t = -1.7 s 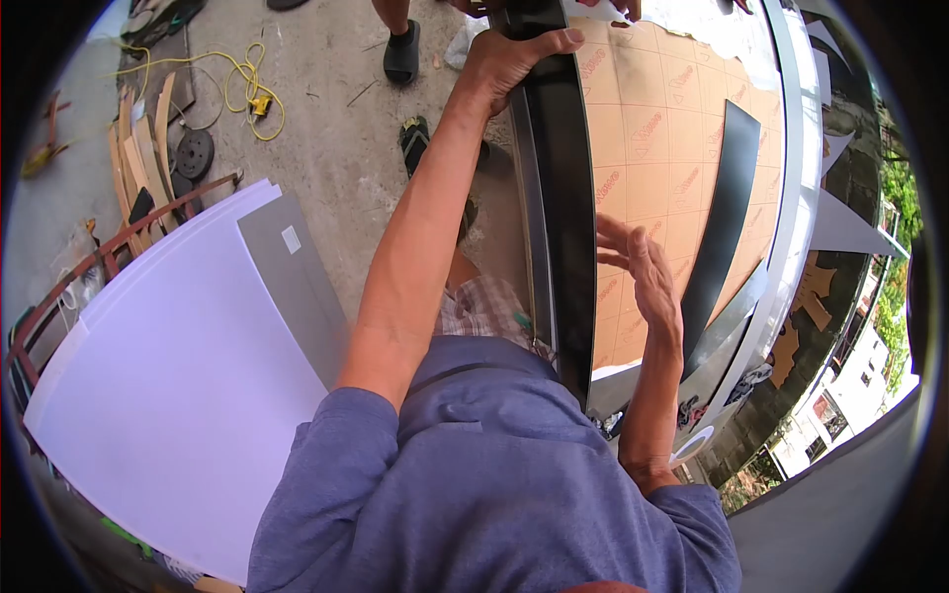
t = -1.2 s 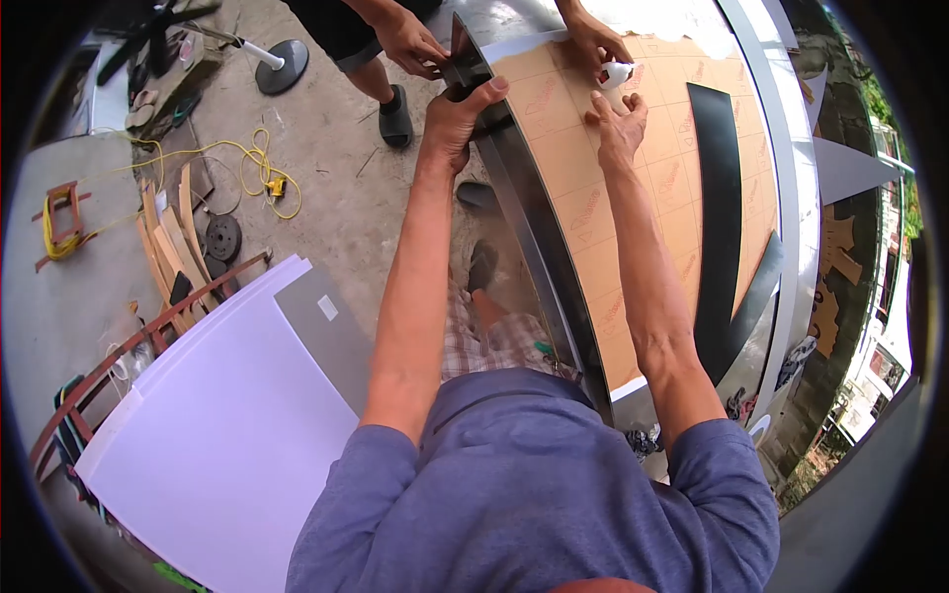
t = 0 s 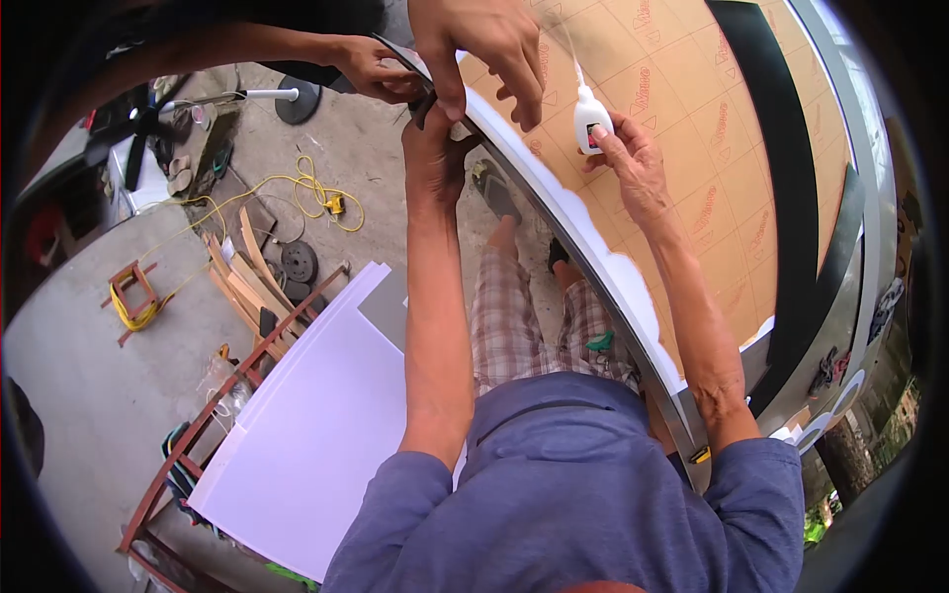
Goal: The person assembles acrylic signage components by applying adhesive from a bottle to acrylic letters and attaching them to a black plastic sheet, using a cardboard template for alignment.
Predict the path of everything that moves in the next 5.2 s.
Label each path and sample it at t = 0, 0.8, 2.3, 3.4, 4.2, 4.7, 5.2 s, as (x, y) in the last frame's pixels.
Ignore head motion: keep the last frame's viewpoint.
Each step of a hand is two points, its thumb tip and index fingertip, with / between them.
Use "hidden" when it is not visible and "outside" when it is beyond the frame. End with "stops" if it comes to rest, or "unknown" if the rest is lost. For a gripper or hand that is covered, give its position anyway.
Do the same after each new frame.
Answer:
white glue bottle with thin nozzle: (592, 123) (615, 128) hidden hidden hidden (568, 123) (565, 118)
long glossy black strip with grey back: (552, 219) (543, 210) (526, 200) (504, 192) (507, 191) (505, 171) (477, 153)
right hand: (599, 127)/(590, 116) (617, 136)/(622, 121) (564, 133)/(570, 110) (552, 125)/(556, 117) (565, 141)/(566, 130) (543, 124)/(552, 106) (541, 116)/(550, 97)

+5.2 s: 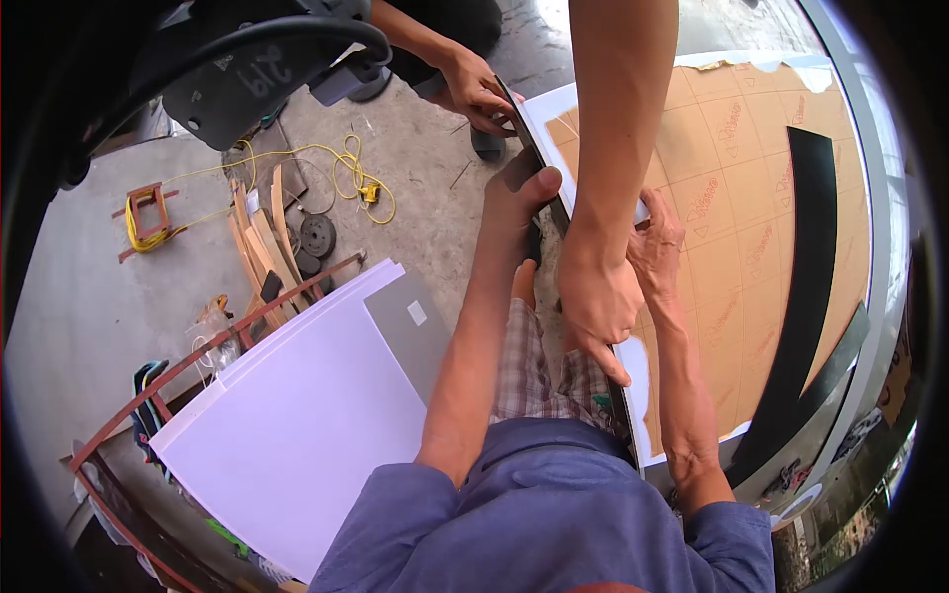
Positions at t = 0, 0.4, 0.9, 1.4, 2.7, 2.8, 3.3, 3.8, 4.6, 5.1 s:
white glue bottle with thin nozzle: (641, 212) (661, 192) (684, 169) (715, 169) (710, 160) stops
long glossy black strip with grey back: (564, 225) (564, 229) (558, 217) (569, 261) (528, 210) (526, 210) (525, 213) (526, 214) (531, 211) (627, 216)
left hand: (551, 165)/(554, 151) (555, 173)/(554, 145) (551, 173)/(552, 159) (594, 356)/(622, 383) (583, 331)/(620, 382) (582, 332)/(619, 383) (581, 346)/(618, 391) (584, 340)/(616, 391) (602, 382)/(630, 369) (596, 180)/(569, 147)
right hand: (621, 202)/(634, 187) (615, 202)/(625, 183) (683, 176)/(686, 160) (704, 178)/(719, 168) (570, 204)/(566, 170) (570, 204)/(565, 170) (568, 206)/(564, 170) (569, 207)/(565, 171) (571, 204)/(565, 173) (685, 221)/(705, 207)

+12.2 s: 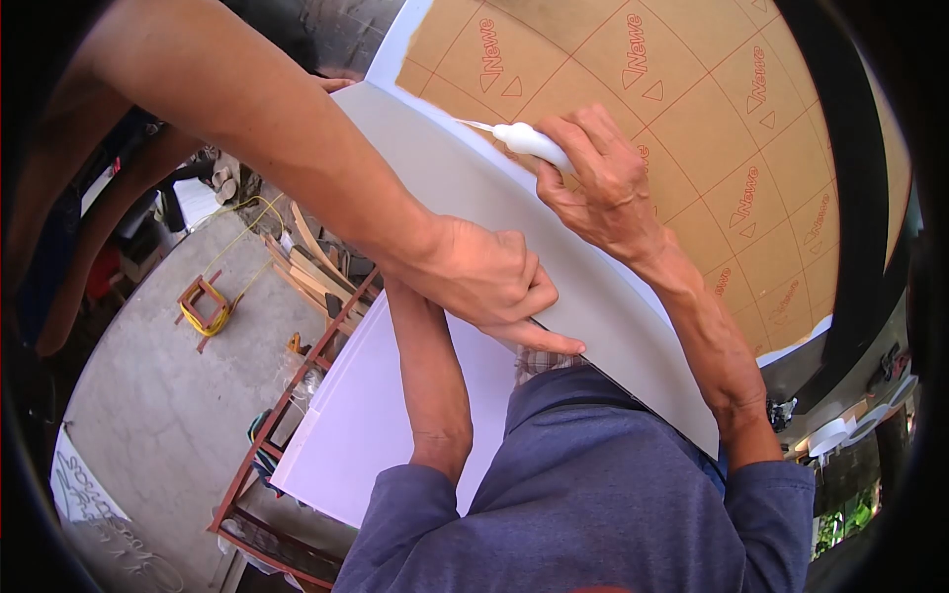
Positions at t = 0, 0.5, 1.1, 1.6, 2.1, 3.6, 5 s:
white glue bottle with thin nozzle: (534, 144) (590, 151) (672, 101) (648, 138) (648, 138) hidden (663, 114)
long glossy black strip with grey back: hidden hidden (575, 292) (539, 321) (546, 310) (573, 298) (534, 310)
right hand: (555, 159)/(544, 132) (600, 169)/(605, 137) (662, 115)/(687, 96) (582, 358)/(606, 327) (596, 334)/(610, 319) (600, 332)/(607, 324) (660, 106)/(688, 72)

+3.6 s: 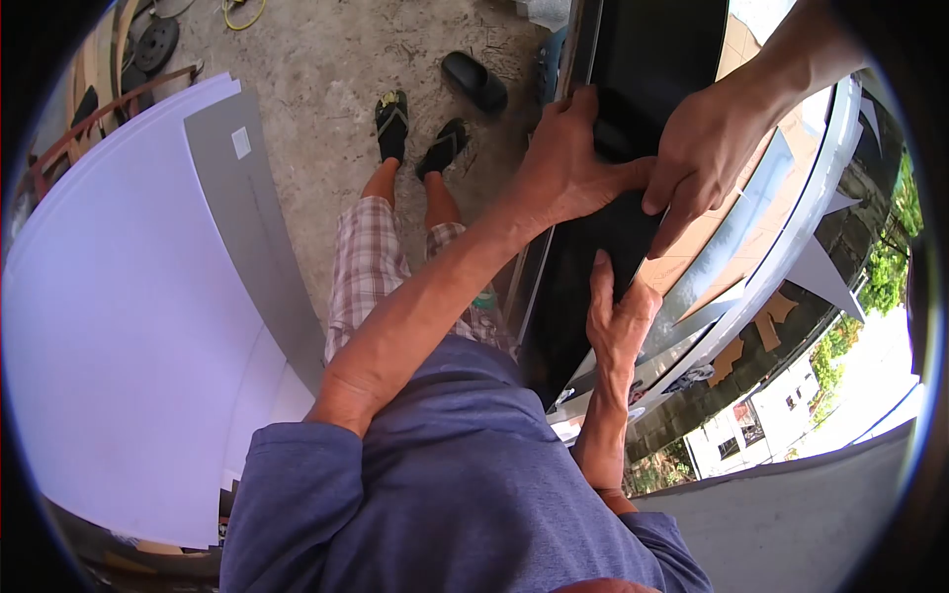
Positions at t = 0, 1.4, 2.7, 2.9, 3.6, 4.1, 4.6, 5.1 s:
white glue bottle with thin nozzle: hidden (718, 167) (705, 122) (700, 120) (693, 126) (689, 112) (688, 122) (685, 149)
long glossy black strip with grey back: (620, 215) (647, 206) (652, 187) (652, 188) (644, 195) stops
left hand: (660, 179)/(599, 117) (715, 192)/(654, 111) (699, 181)/(626, 109) (699, 180)/(630, 109) (695, 178)/(618, 114) stops
right hand: (605, 258)/(604, 254) (702, 158)/(716, 159) (680, 122)/(695, 114) (675, 121)/(691, 114) (671, 128)/(682, 121) (670, 114)/(683, 106) (670, 124)/(681, 115) (665, 153)/(676, 143)

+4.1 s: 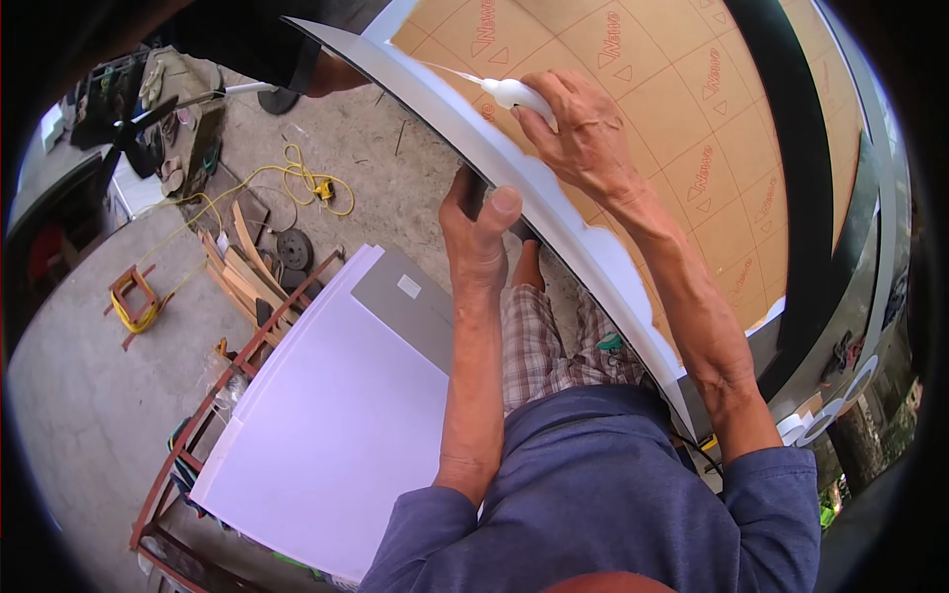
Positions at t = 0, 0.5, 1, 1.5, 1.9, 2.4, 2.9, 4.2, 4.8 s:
white glue bottle with thin nozzle: (519, 98) (526, 107) (551, 130) (567, 148) (579, 159) (601, 185) (624, 211) (674, 173) hidden
long glossy black strip with grey back: (540, 216) (540, 215) (543, 217) (542, 219) (543, 222) (545, 225) (548, 225) (529, 239) (531, 233)
right hand: (524, 111)/(529, 88) (532, 120)/(534, 98) (557, 145)/(558, 123) (576, 163)/(574, 139) (586, 173)/(587, 150) (607, 198)/(609, 176) (629, 225)/(629, 200) (649, 242)/(644, 218) (340, 59)/(407, 59)

